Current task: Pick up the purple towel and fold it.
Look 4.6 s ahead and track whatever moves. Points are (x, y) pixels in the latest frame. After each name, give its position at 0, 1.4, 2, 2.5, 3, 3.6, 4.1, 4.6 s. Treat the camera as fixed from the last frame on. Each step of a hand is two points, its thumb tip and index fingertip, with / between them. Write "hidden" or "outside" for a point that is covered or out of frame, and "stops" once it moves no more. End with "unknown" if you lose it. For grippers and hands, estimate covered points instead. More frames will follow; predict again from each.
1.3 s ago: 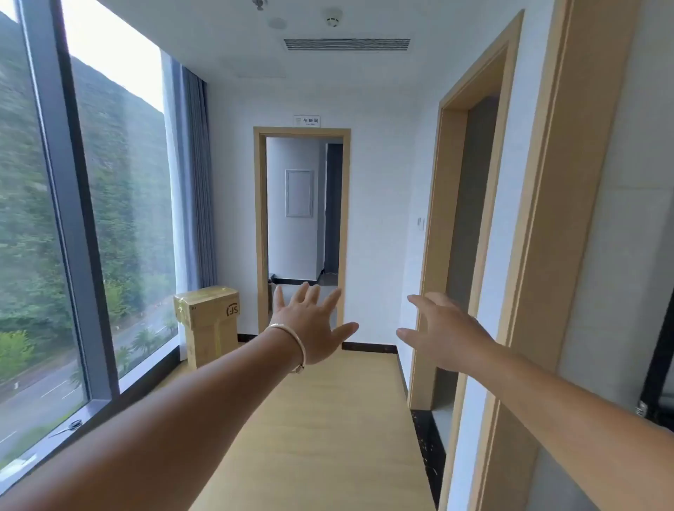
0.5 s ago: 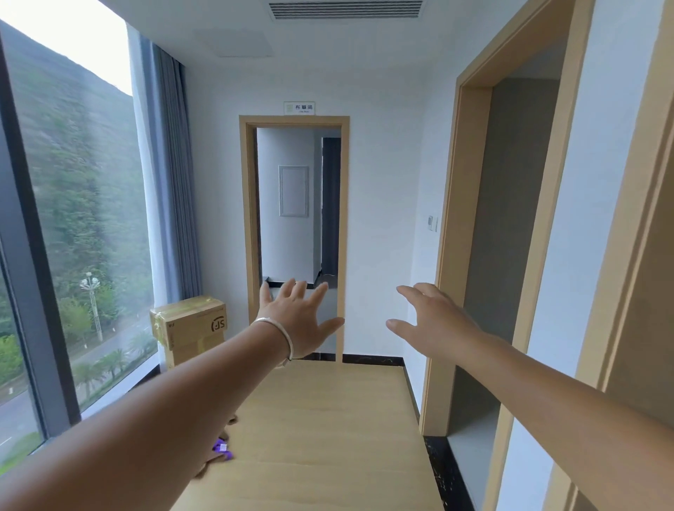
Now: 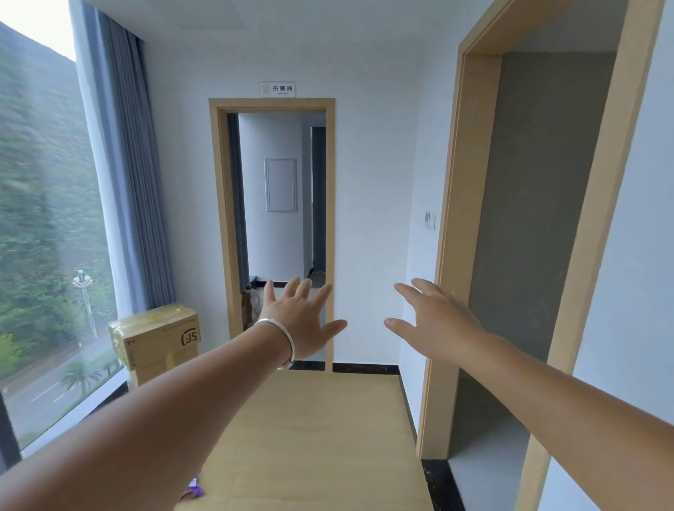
left hand: (345, 317)/(331, 277) (341, 241)/(336, 229) (329, 238)/(324, 229) (279, 245)/(269, 238) (219, 276)/(203, 274) (199, 351)/(186, 361) (192, 424)/(184, 440) (176, 476)/(175, 486)
right hand: (386, 315)/(398, 279) (359, 237)/(364, 228) (342, 232)/(345, 224) (291, 238)/(289, 231) (235, 261)/(226, 257) (204, 329)/(193, 331) (178, 403)/(165, 409) (140, 477)/(131, 488)

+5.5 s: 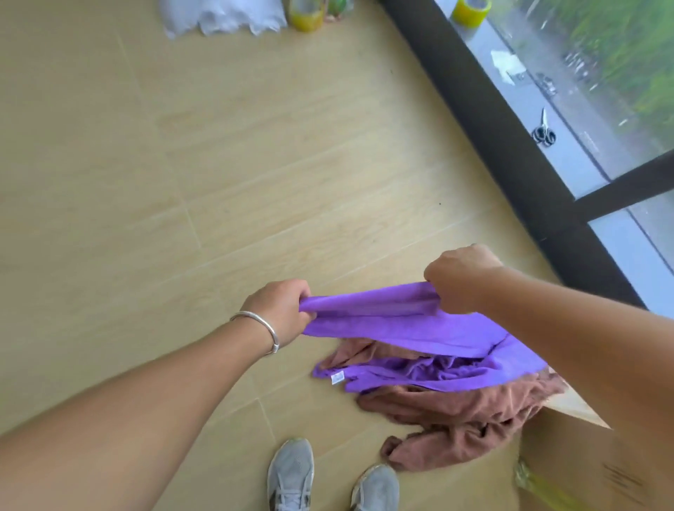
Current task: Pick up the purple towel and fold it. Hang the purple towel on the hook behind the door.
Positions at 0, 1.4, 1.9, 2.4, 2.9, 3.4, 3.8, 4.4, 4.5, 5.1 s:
purple towel: (405, 321) (168, 384) (244, 446) (229, 413) (240, 388) (238, 384) (235, 384) (190, 481) outside hidden
left hand: (311, 309)/(306, 308) outside outside (137, 399)/(142, 405) (214, 410)/(200, 382) (231, 471)/(219, 447) (208, 468)/(209, 449) outside/(99, 495) outside unknown
right hand: (442, 290)/(437, 288) (294, 440)/(282, 441) outside (265, 334)/(262, 325) (265, 366)/(256, 345) (295, 425)/(285, 396) (307, 414)/(291, 400) (268, 429)/(244, 405) (253, 431)/(223, 405) unknown

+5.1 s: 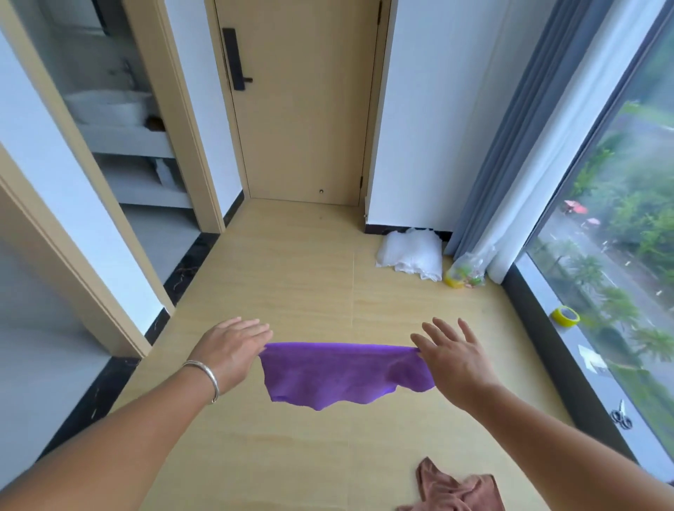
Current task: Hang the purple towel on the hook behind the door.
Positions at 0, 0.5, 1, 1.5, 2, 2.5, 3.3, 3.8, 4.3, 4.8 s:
purple towel: (342, 372) (361, 270) hidden hidden outside outside outside outside outside outside
left hand: (261, 337)/(276, 325) (232, 192)/(243, 190) outside outside outside outside outside outside outside outside
right hand: (431, 357)/(413, 331) (477, 212)/(458, 191) outside outside outside outside outside outside outside outside

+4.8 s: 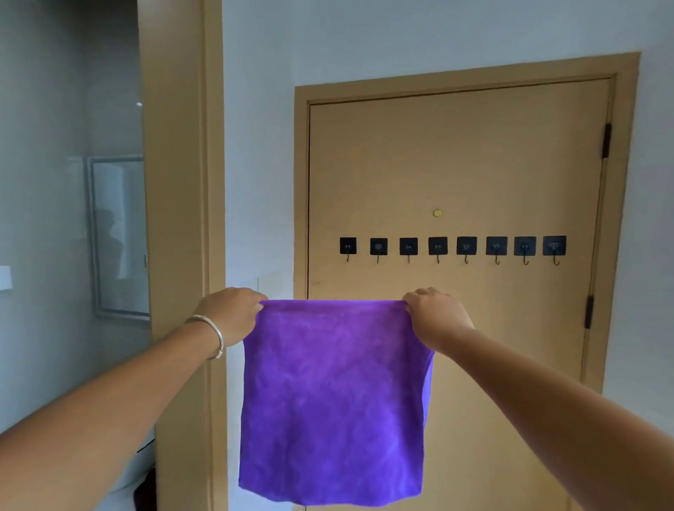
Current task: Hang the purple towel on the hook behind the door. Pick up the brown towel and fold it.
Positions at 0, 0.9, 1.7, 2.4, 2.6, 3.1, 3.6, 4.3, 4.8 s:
purple towel: (335, 400) (322, 290) (332, 273) (336, 290) (339, 294) (344, 271) (344, 271) hidden hidden
left hand: (253, 299)/(261, 312) (297, 260)/(304, 258) (319, 251)/(317, 250) (328, 287)/(337, 279) (335, 292)/(338, 293) (344, 258)/(344, 255) (429, 266)/(432, 253) (582, 313)/(600, 290) outside
right hand: (413, 301)/(406, 304) (384, 264)/(377, 263) (368, 255)/(359, 247) (357, 285)/(356, 278) (355, 288)/(354, 281) (381, 280)/(376, 275) (458, 269)/(464, 266) (652, 338)/outside unknown

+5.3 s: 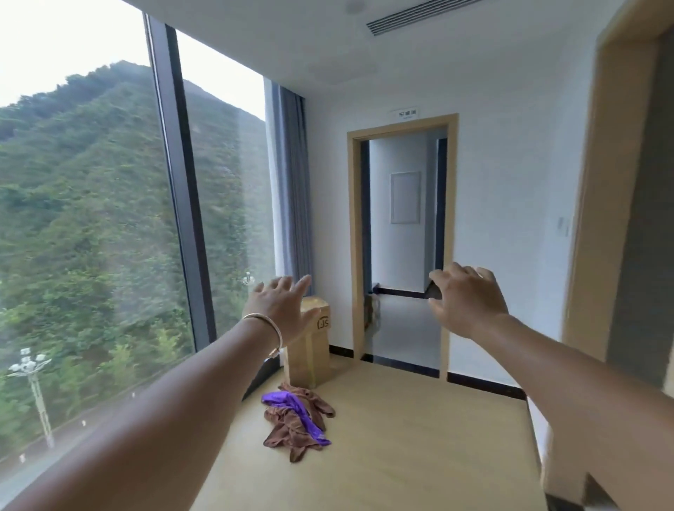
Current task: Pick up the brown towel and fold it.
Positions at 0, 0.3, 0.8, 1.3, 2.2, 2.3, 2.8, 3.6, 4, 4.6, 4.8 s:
left hand: (319, 303)/(309, 268) (389, 305)/(382, 275) (419, 268)/(415, 249) (432, 263)/(429, 248) (437, 254)/(435, 244) (435, 254)/(432, 244) (407, 254)/(403, 247) (320, 283)/(311, 280) (314, 319)/(304, 320) (334, 392)/(326, 397) (340, 406)/(331, 408)
right hand: (432, 297)/(436, 284) (471, 303)/(474, 285) (476, 272)/(483, 253) (478, 267)/(484, 252) (467, 254)/(468, 244) (461, 254)/(463, 244) (425, 251)/(425, 244) (330, 278)/(324, 275) (319, 310)/(311, 309) (338, 377)/(330, 379) (343, 394)/(336, 396)

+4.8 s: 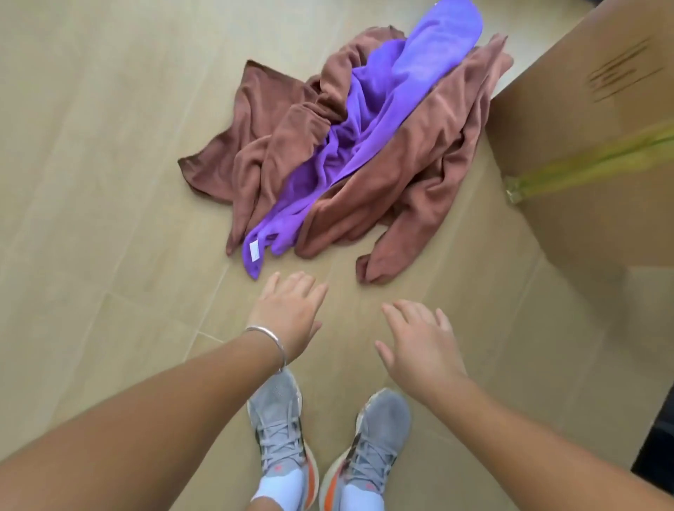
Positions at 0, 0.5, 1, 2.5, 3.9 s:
brown towel: (427, 174) (419, 192) (417, 169) hidden hidden
left hand: (323, 317)/(326, 277) (366, 280)/(369, 277) (327, 248)/(320, 246) unknown
right hand: (375, 336)/(383, 298) (393, 325)/(400, 301) (376, 326)/(389, 280) unknown

